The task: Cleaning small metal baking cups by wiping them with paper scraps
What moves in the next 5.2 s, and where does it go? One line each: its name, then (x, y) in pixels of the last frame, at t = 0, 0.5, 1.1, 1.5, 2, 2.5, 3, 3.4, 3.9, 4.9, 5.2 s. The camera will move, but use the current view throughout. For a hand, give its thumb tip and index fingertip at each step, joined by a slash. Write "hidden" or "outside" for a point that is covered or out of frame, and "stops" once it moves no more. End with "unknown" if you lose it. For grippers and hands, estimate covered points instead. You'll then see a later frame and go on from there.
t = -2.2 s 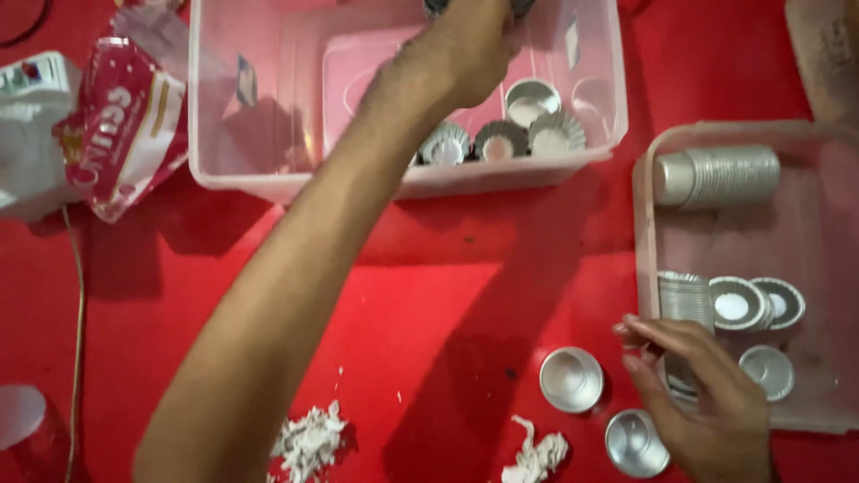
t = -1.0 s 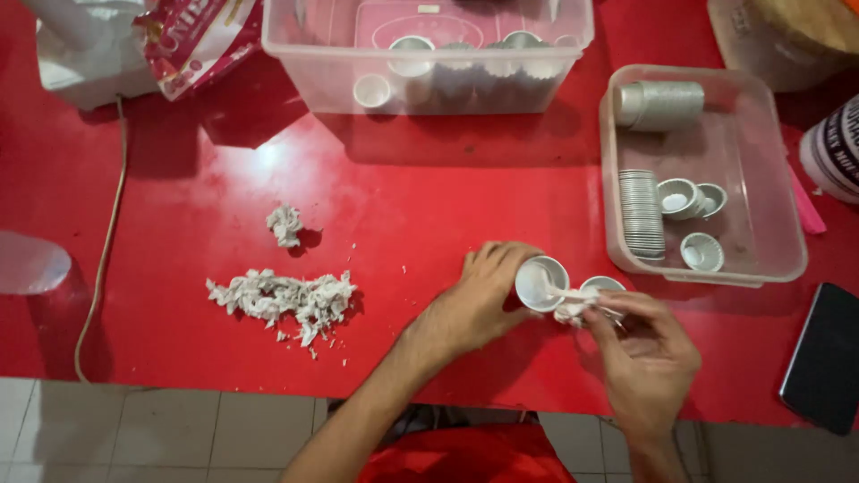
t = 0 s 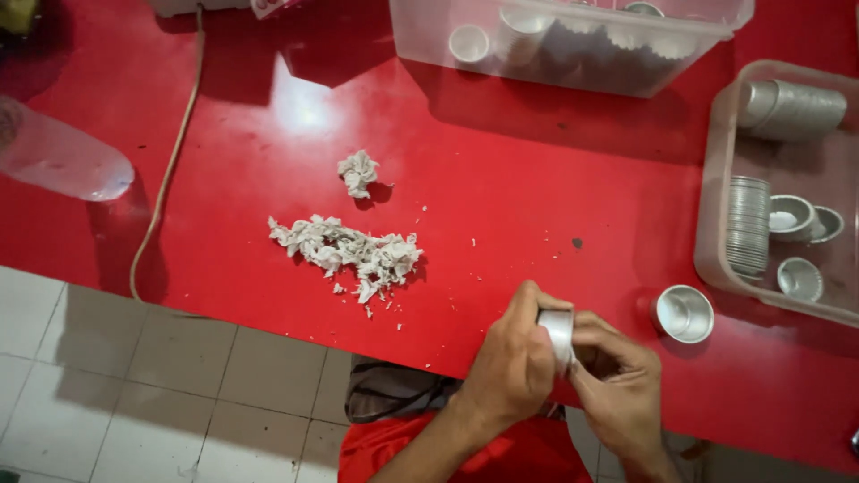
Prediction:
smooth metal baking cup: (556, 339) (549, 344) (547, 338) (542, 333) (539, 339) (532, 333) (524, 324) (516, 312) (518, 306) (534, 299) (544, 298)
crumpled white paper wad: hidden hidden (558, 348) (567, 325) (549, 306) (530, 336) (561, 319) (526, 305) (523, 303) (559, 269) (566, 270)
left hand: (545, 326)/(566, 313) (525, 307)/(558, 325) (518, 302)/(554, 315) (529, 316)/(546, 307) (515, 311)/(543, 309) (504, 292)/(540, 311) (496, 287)/(527, 305) (490, 281)/(523, 293) (517, 308)/(505, 280) (539, 343)/(518, 283) (545, 351)/(536, 237)
right hand: (553, 348)/(552, 345) (560, 339)/(554, 334) (557, 357)/(555, 336) (564, 338)/(566, 361) (552, 333)/(553, 332) (545, 332)/(542, 320) (583, 335)/(564, 309) (518, 319)/(518, 309) (523, 301)/(524, 296) (560, 311)/(552, 268) (560, 310)/(547, 268)

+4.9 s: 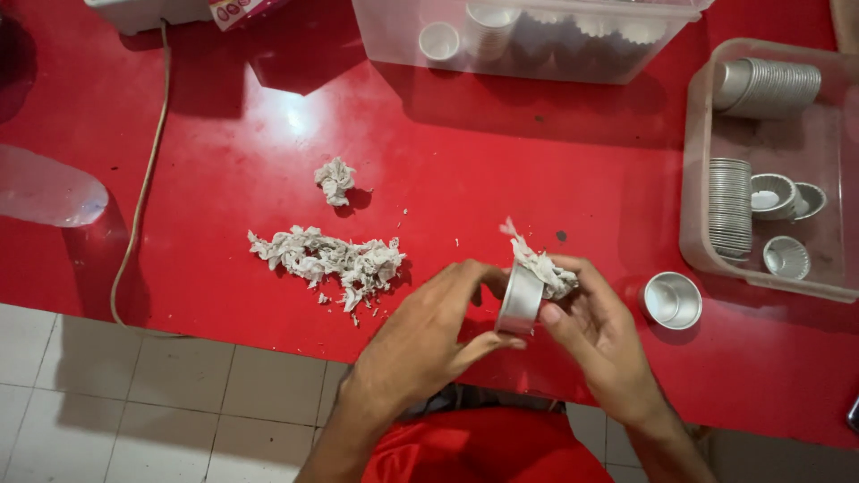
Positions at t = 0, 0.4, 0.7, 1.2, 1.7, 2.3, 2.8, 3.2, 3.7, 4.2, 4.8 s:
smooth metal baking cup: (519, 301) (529, 299) (525, 305) (531, 270) (548, 282) (538, 288) (548, 301) (527, 308) (516, 306) (536, 296) (538, 297)
crumpled white paper wad: (544, 268) (549, 270) (546, 273) (547, 274) (568, 290) (578, 288) (569, 325) (570, 294) (551, 274) (562, 324) (558, 329)
left hand: (527, 346)/(504, 285) (532, 354)/(515, 240) (528, 342)/(532, 266) (528, 295)/(522, 242) (546, 308)/(528, 257) (514, 304)/(523, 260) (513, 301)/(549, 268) (493, 293)/(537, 274) (475, 294)/(523, 281) (536, 327)/(514, 272) (539, 324)/(544, 265)
right hand: (547, 311)/(538, 267) (546, 311)/(533, 268) (548, 293)/(529, 265) (548, 307)/(532, 284) (564, 309)/(560, 298) (583, 303)/(587, 305) (565, 338)/(574, 332) (567, 293)/(571, 298) (540, 280)/(545, 282) (552, 331)/(562, 318) (548, 335)/(547, 324)

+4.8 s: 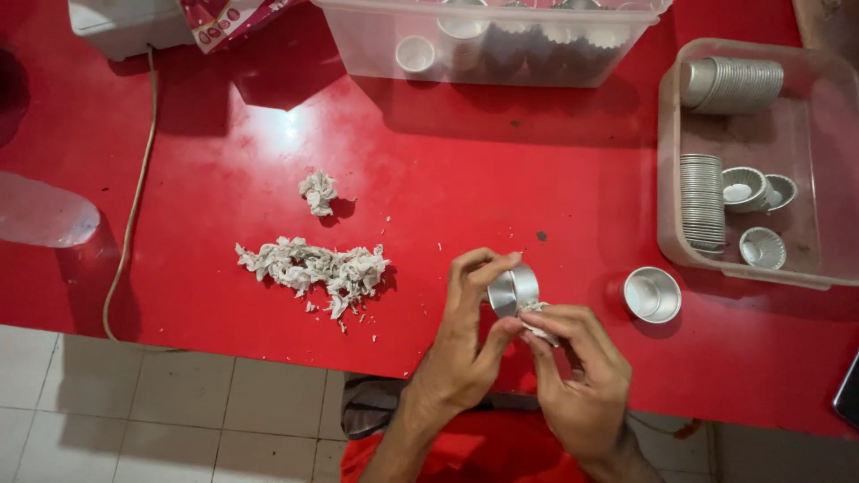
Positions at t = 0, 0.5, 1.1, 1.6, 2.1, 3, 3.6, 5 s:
smooth metal baking cup: (513, 290) (520, 302) (509, 289) (505, 277) (490, 269) (556, 262) outside (584, 31)
crumpled white paper wad: (537, 322) (547, 305) (547, 313) (566, 293) (554, 293) stops
left hand: (512, 315)/(519, 259) (514, 326)/(534, 273) (474, 304)/(499, 258) (503, 301)/(477, 247) (508, 302)/(478, 230) (572, 296)/(568, 210) outside (597, 40)/outside
right hand: (526, 327)/(524, 316) (540, 307)/(538, 296) (538, 311)/(540, 302) (566, 313)/(575, 305) (571, 303)/(581, 266) (583, 313)/(590, 250) (635, 246)/(634, 212) (626, 229)/(614, 213)

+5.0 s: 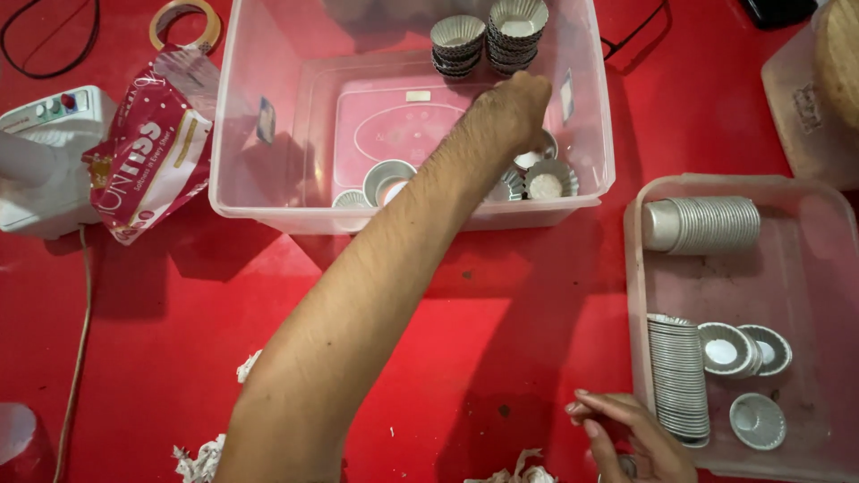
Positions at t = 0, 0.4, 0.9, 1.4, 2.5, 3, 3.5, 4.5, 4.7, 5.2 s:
smooth metal baking cup: (625, 468) (625, 468) (625, 468) (628, 482) outside outside outside outside outside outside
crumpled white paper wad: (523, 474) (523, 474) outside outside outside (556, 405) (537, 416) outside outside outside
left hand: (550, 160)/(535, 115) (557, 130)/(541, 97) (542, 439)/(544, 386) outside/(599, 436) outside outside outside outside outside outside
right hand: (591, 417)/(577, 394) (567, 444)/(554, 420) outside outside outside/(483, 470) (552, 403)/(535, 375) (578, 421)/(548, 389) outside outside outside

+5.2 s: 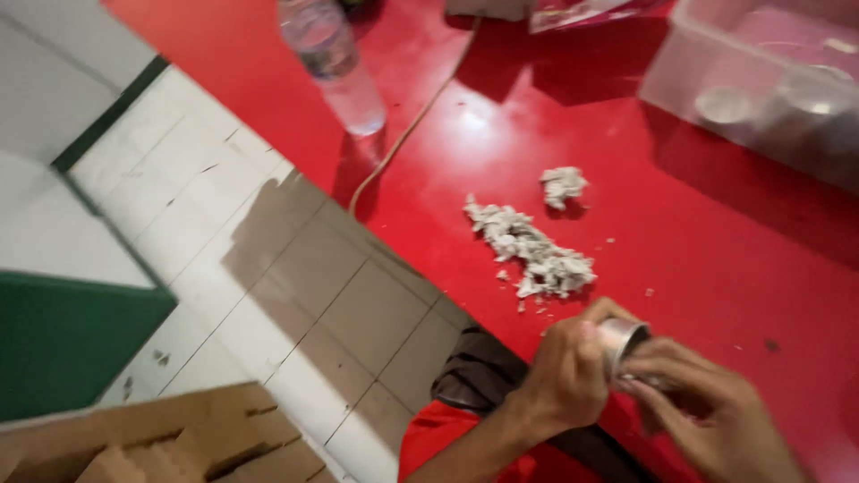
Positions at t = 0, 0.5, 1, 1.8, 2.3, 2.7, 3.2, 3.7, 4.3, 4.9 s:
smooth metal baking cup: (621, 349) (644, 352) (626, 342) (615, 342) (612, 330) (582, 315) (596, 329) (604, 328) (639, 330) (651, 318)
crumpled white paper wad: (700, 368) (689, 359) (658, 348) (637, 340) (623, 335) (619, 323) (635, 335) (670, 304) (666, 293) (646, 348)
left hand: (603, 328)/(630, 338) (635, 344)/(650, 323) (630, 363)/(613, 314) (627, 375)/(598, 324) (627, 373)/(593, 319) (601, 350)/(572, 298) (570, 327)/(580, 292) (575, 321)/(583, 329) (644, 338)/(643, 346) (622, 334)/(624, 334)
right hand: (637, 388)/(617, 374) (674, 354)/(670, 335) (641, 357)/(637, 328) (612, 358)/(601, 336) (625, 359)/(603, 336) (613, 334)/(606, 319) (616, 359)/(604, 351) (672, 313)/(668, 302) (657, 337)/(644, 309) (646, 400)/(624, 373)

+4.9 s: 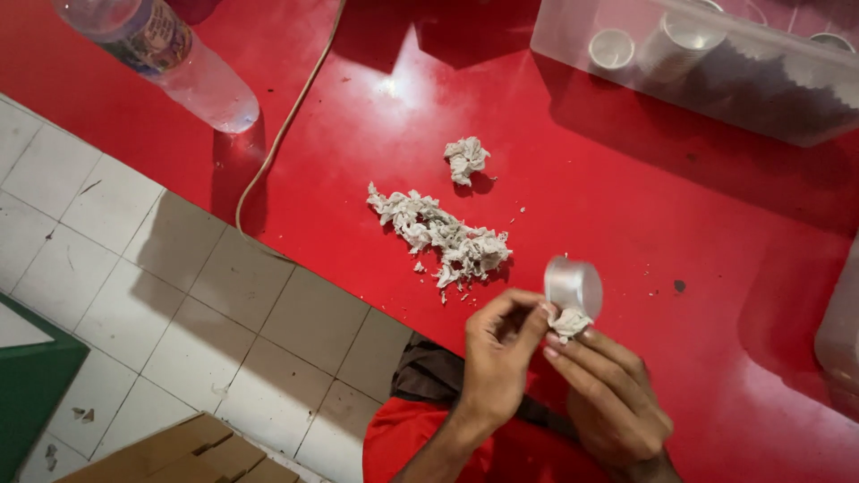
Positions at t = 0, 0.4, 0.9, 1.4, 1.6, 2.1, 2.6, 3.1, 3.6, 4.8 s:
smooth metal baking cup: (572, 287) (558, 286) (561, 287) (560, 294) (557, 292) (550, 286) (536, 263) (537, 294) (533, 302) (551, 319)
crumpled white paper wad: (569, 322) (609, 295) (589, 282) (595, 295) (585, 267) (556, 261) (584, 276) (560, 326) (586, 309) (582, 276)
left hand: (547, 308)/(549, 308) (531, 302)/(534, 309) (547, 315)/(542, 318) (563, 330)/(546, 250) (556, 326)/(546, 252) (554, 324)/(542, 247) (512, 292)/(521, 229) (508, 293)/(536, 274) (492, 285)/(547, 291) (516, 297)/(567, 310)
right hand: (575, 377)/(552, 351) (601, 306)/(620, 262) (583, 300)/(568, 267) (582, 306)/(560, 250) (595, 291)/(580, 242) (555, 296)/(544, 279) (587, 298)/(597, 296) (548, 345)/(547, 336) (567, 332)/(571, 324) (584, 322)/(574, 312)

